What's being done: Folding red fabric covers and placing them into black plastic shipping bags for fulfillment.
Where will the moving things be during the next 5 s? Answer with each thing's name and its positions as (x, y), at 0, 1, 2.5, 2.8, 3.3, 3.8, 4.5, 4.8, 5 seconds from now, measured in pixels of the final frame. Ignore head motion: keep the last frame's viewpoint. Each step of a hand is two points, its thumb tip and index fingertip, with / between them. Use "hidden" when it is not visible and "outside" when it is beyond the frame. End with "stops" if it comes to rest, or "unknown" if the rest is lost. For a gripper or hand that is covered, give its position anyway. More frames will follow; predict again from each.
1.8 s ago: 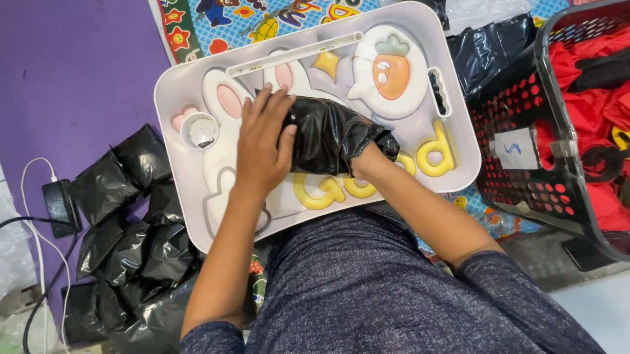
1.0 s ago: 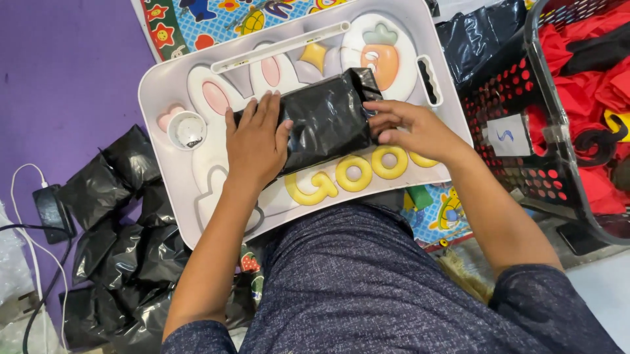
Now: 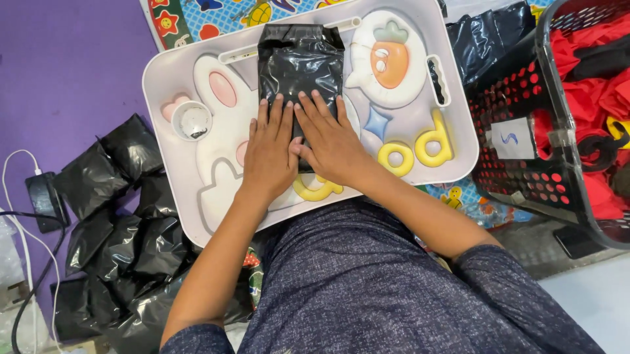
black plastic shipping bag: (301, 96) (295, 105) (293, 108) (289, 108) (293, 124) (297, 127) (287, 88) (279, 89) (276, 90)
left hand: (299, 139)/(291, 105) (302, 140)/(290, 106) (316, 141)/(293, 110) (312, 146)/(288, 109) (313, 213)/(293, 145) (277, 203)/(281, 154) (271, 101)/(248, 94) (263, 102)/(246, 97) (238, 98)/(222, 90)
right hand: (294, 146)/(297, 106) (309, 131)/(293, 102) (304, 142)/(292, 108) (303, 140)/(294, 107) (313, 178)/(297, 128) (352, 168)/(325, 146) (311, 86)/(323, 66) (287, 105)/(277, 65) (286, 109)/(271, 76)

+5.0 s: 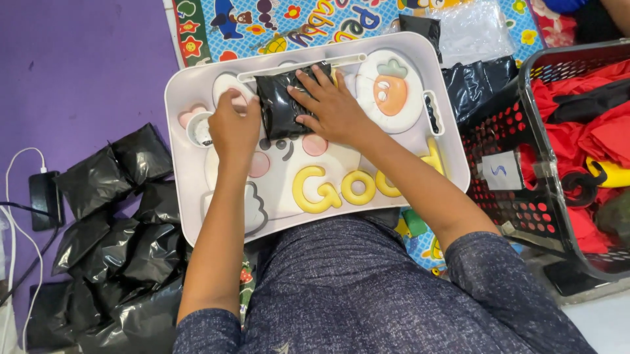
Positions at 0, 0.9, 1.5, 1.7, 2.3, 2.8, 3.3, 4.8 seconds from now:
black plastic shipping bag: (294, 100) (300, 96) (296, 101) (297, 103) (293, 118) (224, 133) (92, 153) hidden
left hand: (261, 101)/(246, 94) (296, 102)/(273, 77) (295, 103)/(270, 79) (291, 109)/(267, 83) (242, 140)/(212, 111) (207, 149)/(197, 139) (90, 177)/(103, 179) unknown
right hand: (300, 118)/(291, 87) (304, 116)/(292, 85) (301, 114)/(290, 85) (304, 105)/(290, 84) (311, 129)/(301, 87) (270, 150)/(255, 98) (384, 124)/(390, 111) (607, 107)/(619, 108)

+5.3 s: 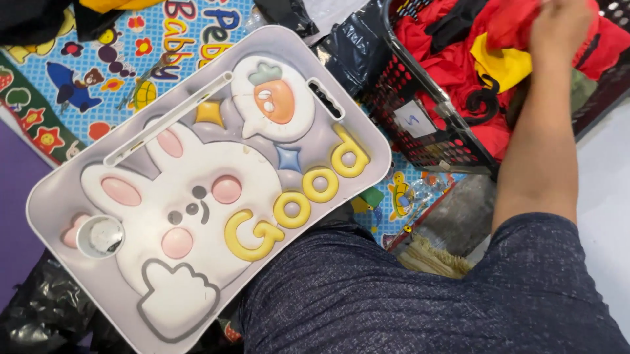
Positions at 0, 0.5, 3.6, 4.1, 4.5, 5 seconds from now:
red fabric cover with gray trim: (551, 28) outside hidden hidden hidden (147, 204)
yellow fabric cover: (500, 63) (500, 63) (508, 47) (475, 77) (423, 126) (423, 126)
right hand: (555, 7)/(557, 2) outside (480, 26)/(479, 16) unknown

